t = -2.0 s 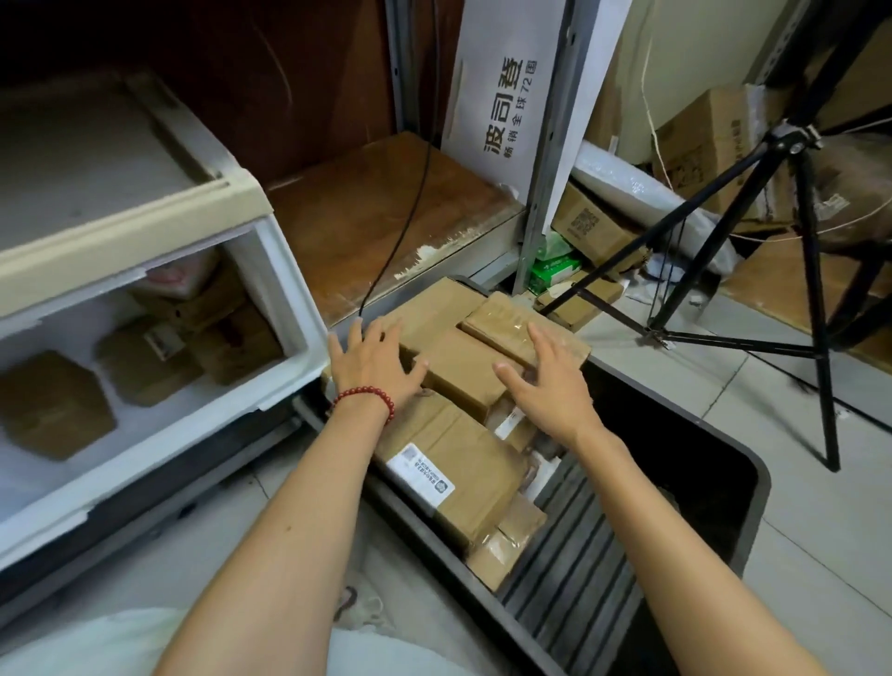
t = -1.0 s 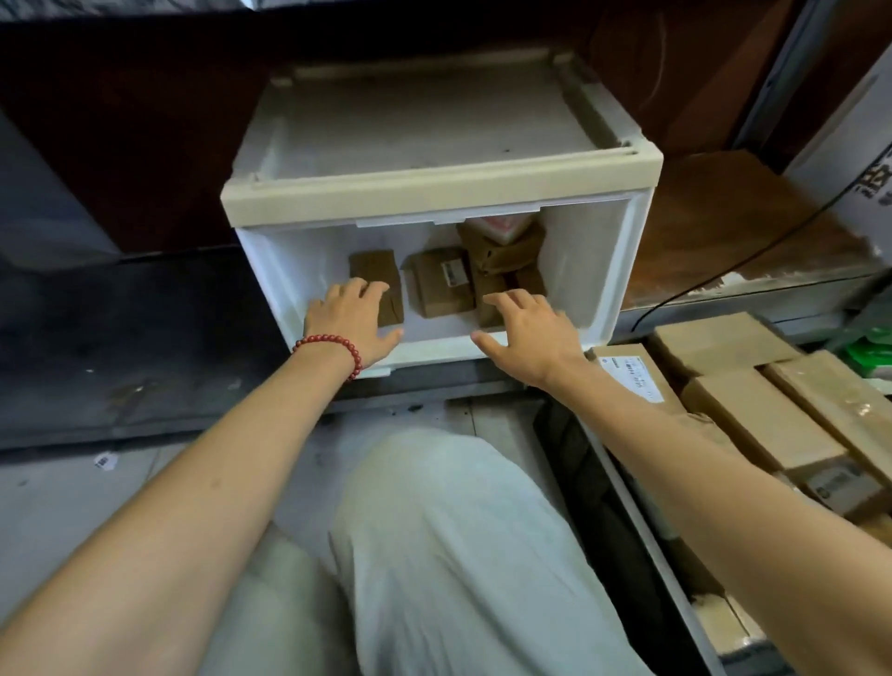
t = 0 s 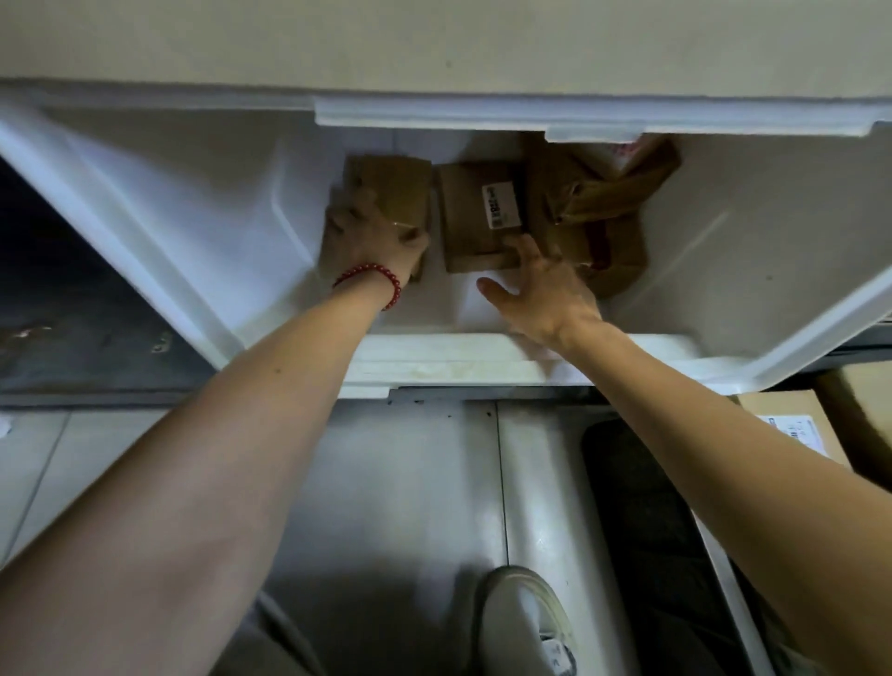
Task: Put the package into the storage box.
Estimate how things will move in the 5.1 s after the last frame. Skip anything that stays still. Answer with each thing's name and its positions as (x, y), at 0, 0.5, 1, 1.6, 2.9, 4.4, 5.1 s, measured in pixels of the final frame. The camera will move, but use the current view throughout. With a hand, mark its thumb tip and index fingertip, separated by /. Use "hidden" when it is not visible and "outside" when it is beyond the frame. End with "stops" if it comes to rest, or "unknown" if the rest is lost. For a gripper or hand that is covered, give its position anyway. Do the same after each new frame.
small cardboard box with pen-marked white label: (389, 206) (462, 245) (566, 552) (669, 568) (632, 597) outside hidden
left hand: (426, 230)/(354, 187) (481, 314)/(403, 219) (603, 663)/(438, 458) (630, 616)/(532, 455) (540, 522)/(490, 430) outside outside
right hand: (480, 273)/(506, 230) (498, 267)/(538, 234) (701, 510)/(667, 452) (823, 581)/(804, 503) (821, 603)/(736, 495) outside outside

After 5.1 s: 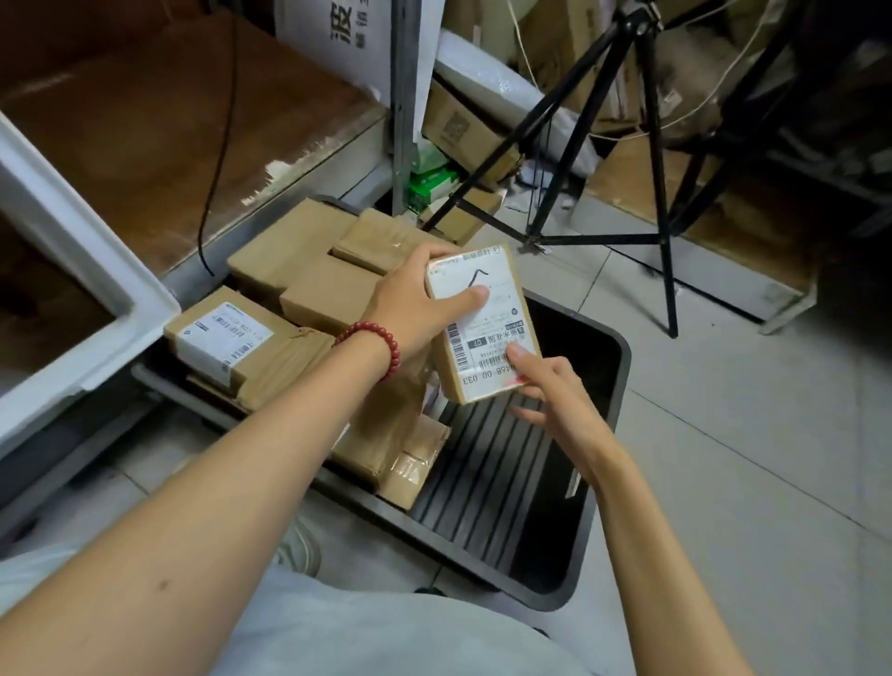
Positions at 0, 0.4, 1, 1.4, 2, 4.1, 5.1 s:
small cardboard box with pen-marked white label: (481, 322) (507, 336) (485, 374) (492, 376) (500, 377) stops
left hand: (484, 287)/(462, 254) (485, 309)/(475, 264) (420, 362)/(413, 324) (420, 342)/(414, 309) (269, 351)/(254, 315) outside outside
right hand: (507, 348)/(493, 367) (519, 354)/(536, 344) (487, 380)/(500, 393) (487, 401)/(523, 396) (402, 324)/(419, 277) outside outside/(14, 355)

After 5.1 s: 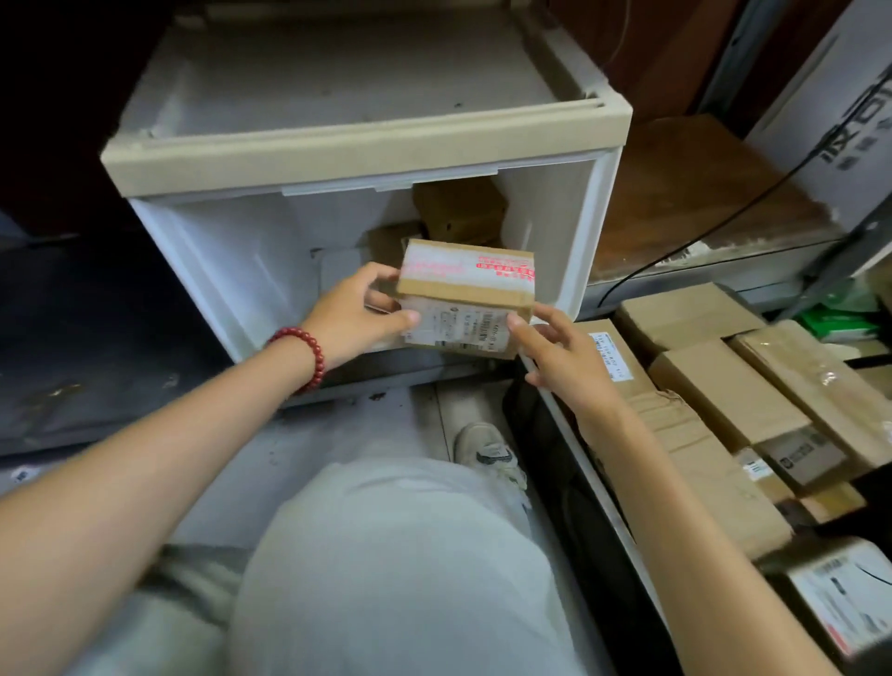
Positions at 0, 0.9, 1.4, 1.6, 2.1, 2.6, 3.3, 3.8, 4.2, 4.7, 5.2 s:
cardboard box with red-printed white tape: (466, 297) (464, 321) (481, 326) (525, 320) (868, 382) outside outside outside outside outside outside
left hand: (421, 315)/(408, 279) (416, 277)/(423, 301) (437, 280)/(431, 292) (493, 284)/(463, 273) outside/(878, 275) outside outside outside outside/(890, 618) outside/(863, 613) (891, 666)/(853, 601)
right hand: (514, 309)/(517, 297) (569, 330)/(523, 326) (538, 333)/(538, 329) (554, 339)/(583, 327) outside outside outside outside outside outside outside

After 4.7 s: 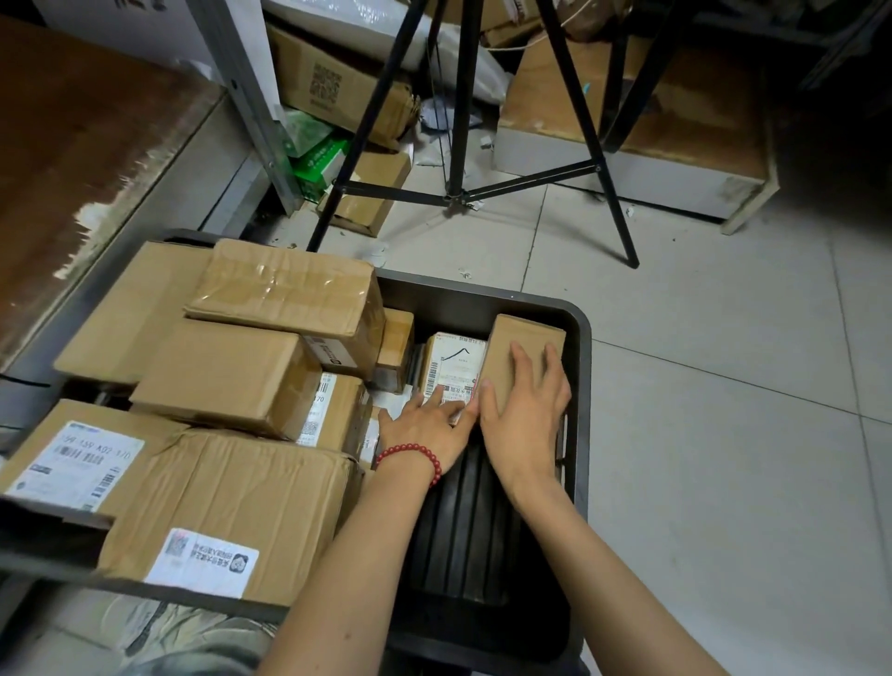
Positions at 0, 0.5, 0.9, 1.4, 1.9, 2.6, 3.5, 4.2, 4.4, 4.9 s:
cardboard box with red-printed white tape: (521, 368) (519, 368) (508, 407) (487, 439) stops
left hand: (475, 401)/(461, 394) (479, 431)/(452, 394) (461, 445)/(436, 397) (435, 395)/(427, 337) (43, 556)/outside outside outside outside outside outside
right hand: (490, 376)/(520, 340) (488, 369)/(510, 329) (492, 403)/(499, 368) (462, 391)/(479, 342) (131, 471)/(138, 376) outside outside outside outside outside

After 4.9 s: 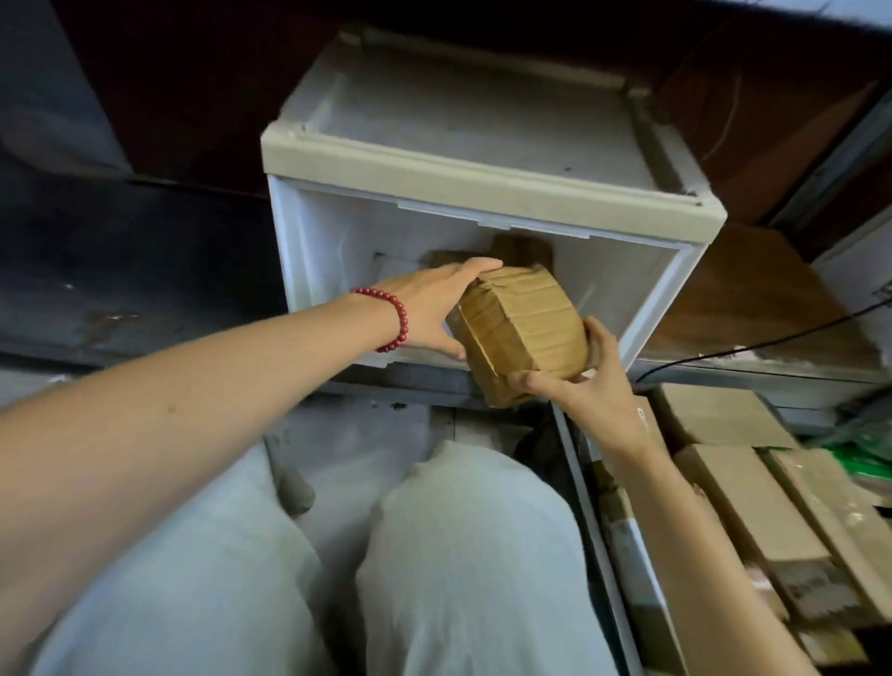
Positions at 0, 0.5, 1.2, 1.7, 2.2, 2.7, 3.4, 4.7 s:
crumpled taped cardboard box with scribbled label: (519, 334) (570, 408) (578, 378) (587, 399) (570, 385) (577, 381) (737, 403) outside
left hand: (472, 362)/(498, 258) (544, 437)/(544, 329) (554, 399)/(532, 307) (563, 351)/(536, 322) (535, 316)/(509, 328) (561, 353)/(528, 316) (709, 350)/(681, 302) outside
right hand: (506, 385)/(573, 315) (545, 487)/(621, 417) (547, 464)/(653, 390) (628, 423)/(672, 418) (560, 441)/(646, 384) (594, 424)/(636, 400) (733, 414)/(748, 405) outside

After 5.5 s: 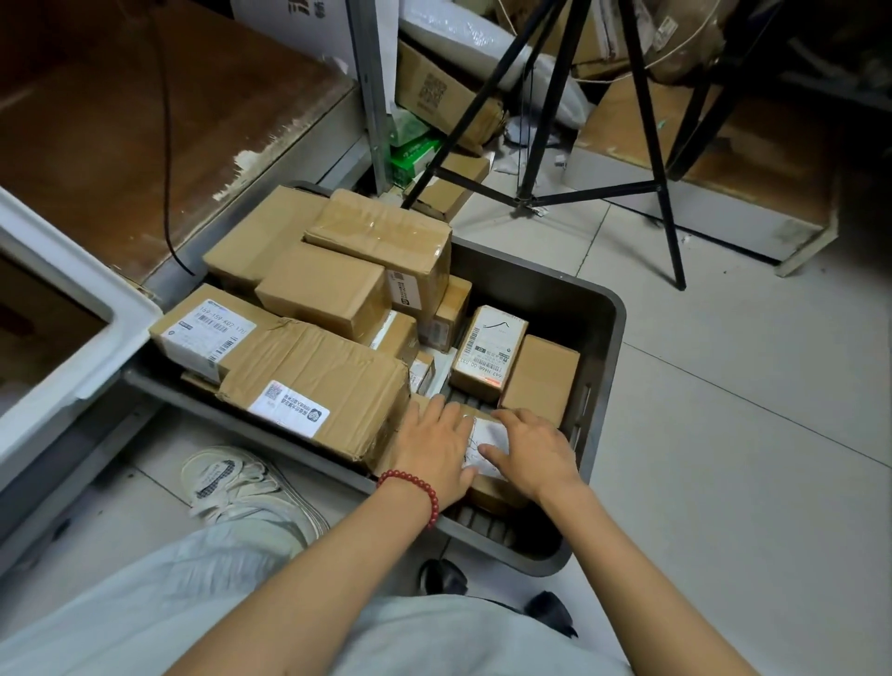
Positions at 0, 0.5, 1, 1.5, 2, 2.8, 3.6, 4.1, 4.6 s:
crumpled taped cardboard box with scribbled label: (474, 453) (480, 487) (479, 487) (463, 469) stops
left hand: (479, 453)/(469, 403) (467, 431)/(465, 392) (461, 388)/(459, 351) (322, 319)/(307, 279) (32, 364)/outside outside outside outside outside
right hand: (478, 440)/(491, 404) (470, 455)/(482, 424) (471, 436)/(488, 402) (423, 346)/(436, 300) (151, 346)/(138, 276) outside outside/(31, 291) outside outside

